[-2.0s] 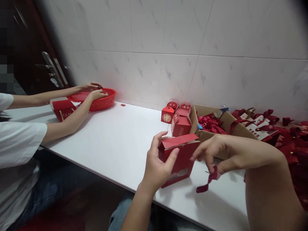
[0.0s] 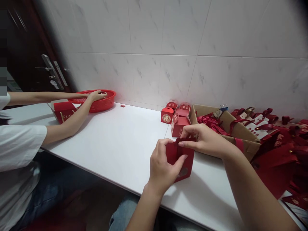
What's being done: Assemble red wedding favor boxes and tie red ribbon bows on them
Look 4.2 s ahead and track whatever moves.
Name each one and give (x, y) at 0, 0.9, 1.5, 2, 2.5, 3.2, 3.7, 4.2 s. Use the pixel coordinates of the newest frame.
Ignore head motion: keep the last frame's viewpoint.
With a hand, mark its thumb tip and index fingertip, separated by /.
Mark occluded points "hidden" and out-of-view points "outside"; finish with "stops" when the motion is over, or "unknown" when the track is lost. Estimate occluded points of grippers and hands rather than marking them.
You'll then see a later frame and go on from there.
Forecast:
red gable favor box with window: (180, 160) (166, 164) (161, 158) (160, 168) (160, 172) (169, 164) (156, 145) (155, 152)
short dark red handle strap: (179, 146) (157, 146) (150, 173) (156, 170) (159, 172) (157, 153) (155, 156) (153, 153)
left hand: (179, 155)/(172, 144) (144, 147)/(137, 144) (145, 159)/(151, 154) (163, 165)/(160, 161) (167, 171)/(164, 167) (165, 154)/(166, 148) (157, 152)/(162, 149) (156, 151)/(158, 147)
right hand: (180, 144)/(183, 144) (174, 149)/(175, 149) (180, 161)/(171, 173) (179, 165)/(172, 175) (177, 168)/(175, 175) (174, 149)/(173, 150) (169, 149)/(164, 149) (168, 147)/(161, 149)

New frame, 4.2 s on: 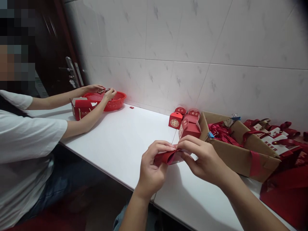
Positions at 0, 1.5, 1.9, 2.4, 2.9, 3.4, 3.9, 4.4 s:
red gable favor box with window: (171, 156) (180, 167) (186, 167) (190, 162) outside hidden outside outside
short dark red handle strap: (168, 157) (180, 148) (189, 139) (194, 135) outside hidden outside outside
red gable favor box with window: (288, 192) (288, 192) (288, 192) (288, 192) (288, 192) (288, 192) (288, 192) outside
left hand: (172, 155)/(174, 151) (176, 152)/(163, 138) (181, 152)/(170, 138) (184, 152)/(173, 139) (190, 152)/(178, 141) (198, 158)/(185, 145) (187, 149)/(177, 140) (183, 146)/(177, 141)
right hand: (183, 152)/(176, 154) (180, 155)/(177, 147) (184, 143)/(184, 144) (191, 144)/(190, 139) unknown

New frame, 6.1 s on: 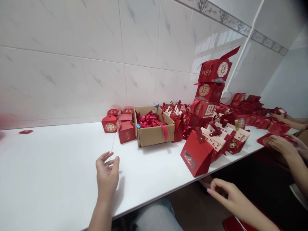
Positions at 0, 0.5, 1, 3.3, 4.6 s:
red gable favor box with window: (196, 154) (185, 138) (177, 137) stops
small red box with rounded flaps: (126, 131) (126, 131) (126, 131) (124, 158) (135, 170)
long red satin ribbon: hidden hidden hidden (158, 151) (152, 175)
left hand: (119, 156)/(109, 153) (120, 157)/(109, 153) (122, 159)/(113, 156) (126, 156)/(114, 146) (138, 182)/(119, 162)
right hand: (211, 197)/(216, 195) (187, 155)/(187, 156) (180, 141)/(178, 139) (140, 123)/(139, 126) (138, 153)/(133, 153)

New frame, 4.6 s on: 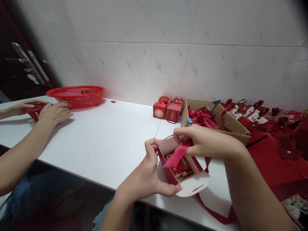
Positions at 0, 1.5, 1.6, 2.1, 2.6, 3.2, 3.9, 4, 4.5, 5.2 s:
small red box with rounded flaps: (177, 167) (168, 151) (168, 151) (168, 153) (173, 156) (171, 159) (172, 157) (172, 157) (172, 157) (178, 164)
long red satin ribbon: (205, 196) (199, 184) (200, 183) (199, 181) (199, 180) (200, 183) (201, 180) stops
left hand: (180, 188)/(164, 150) (156, 145)/(161, 136) (157, 145)/(162, 137) (163, 147)/(167, 143) (165, 150)/(169, 138) (162, 147)/(169, 156) (168, 149)/(173, 145) (169, 150)/(174, 144) (167, 152)/(175, 144) (170, 156)/(177, 146)
right hand: (187, 152)/(181, 149) (188, 136)/(191, 147) (187, 143)/(189, 151) (185, 142)/(191, 152) (184, 144)/(191, 151) (187, 154)/(191, 162) (188, 139)/(198, 147) (190, 138)/(199, 146) (182, 139)/(192, 145) (178, 146)/(187, 151)

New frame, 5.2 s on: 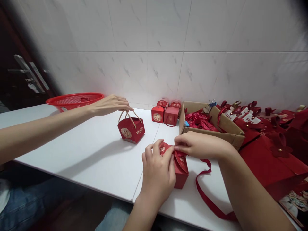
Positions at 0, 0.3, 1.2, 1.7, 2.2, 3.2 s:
long red satin ribbon: (199, 180) (198, 180) (187, 153) (199, 163) (195, 165) (193, 165)
left hand: (168, 159)/(174, 148) (171, 158)/(175, 156) (165, 155)/(162, 156) (151, 147)/(149, 146) (153, 148)/(148, 143) (154, 149)/(149, 143)
right hand: (176, 148)/(184, 153) (176, 149)/(184, 154) (241, 94)/(233, 104) (178, 133)/(179, 141) (163, 145)/(164, 150) (162, 143)/(159, 149)

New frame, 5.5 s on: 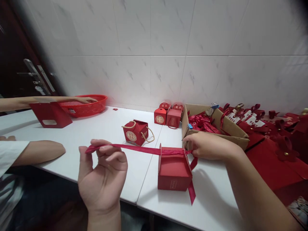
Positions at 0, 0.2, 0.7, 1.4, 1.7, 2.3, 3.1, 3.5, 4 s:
small red box with rounded flaps: (174, 169) (172, 168) (172, 168) (190, 166) (181, 160) (180, 160) (185, 160) (182, 157) (182, 155)
long red satin ribbon: (166, 151) (166, 150) (170, 149) (204, 144) (188, 139) (185, 138) (189, 139) (186, 137) (186, 136)
left hand: (82, 148)/(88, 147) (74, 150)/(78, 150) (101, 140)/(94, 132) (199, 86)/(187, 82) (186, 84)/(170, 74) (192, 75)/(183, 73) (190, 75)/(179, 70) (185, 75)/(177, 75) (179, 77)/(173, 76)
right hand: (196, 152)/(185, 148) (196, 145)/(198, 151) (212, 128)/(223, 137) (266, 91)/(258, 90) (233, 85)/(231, 84) (218, 82)/(218, 76) (236, 80)/(230, 76) (230, 82)/(232, 82) (229, 82)/(236, 83)

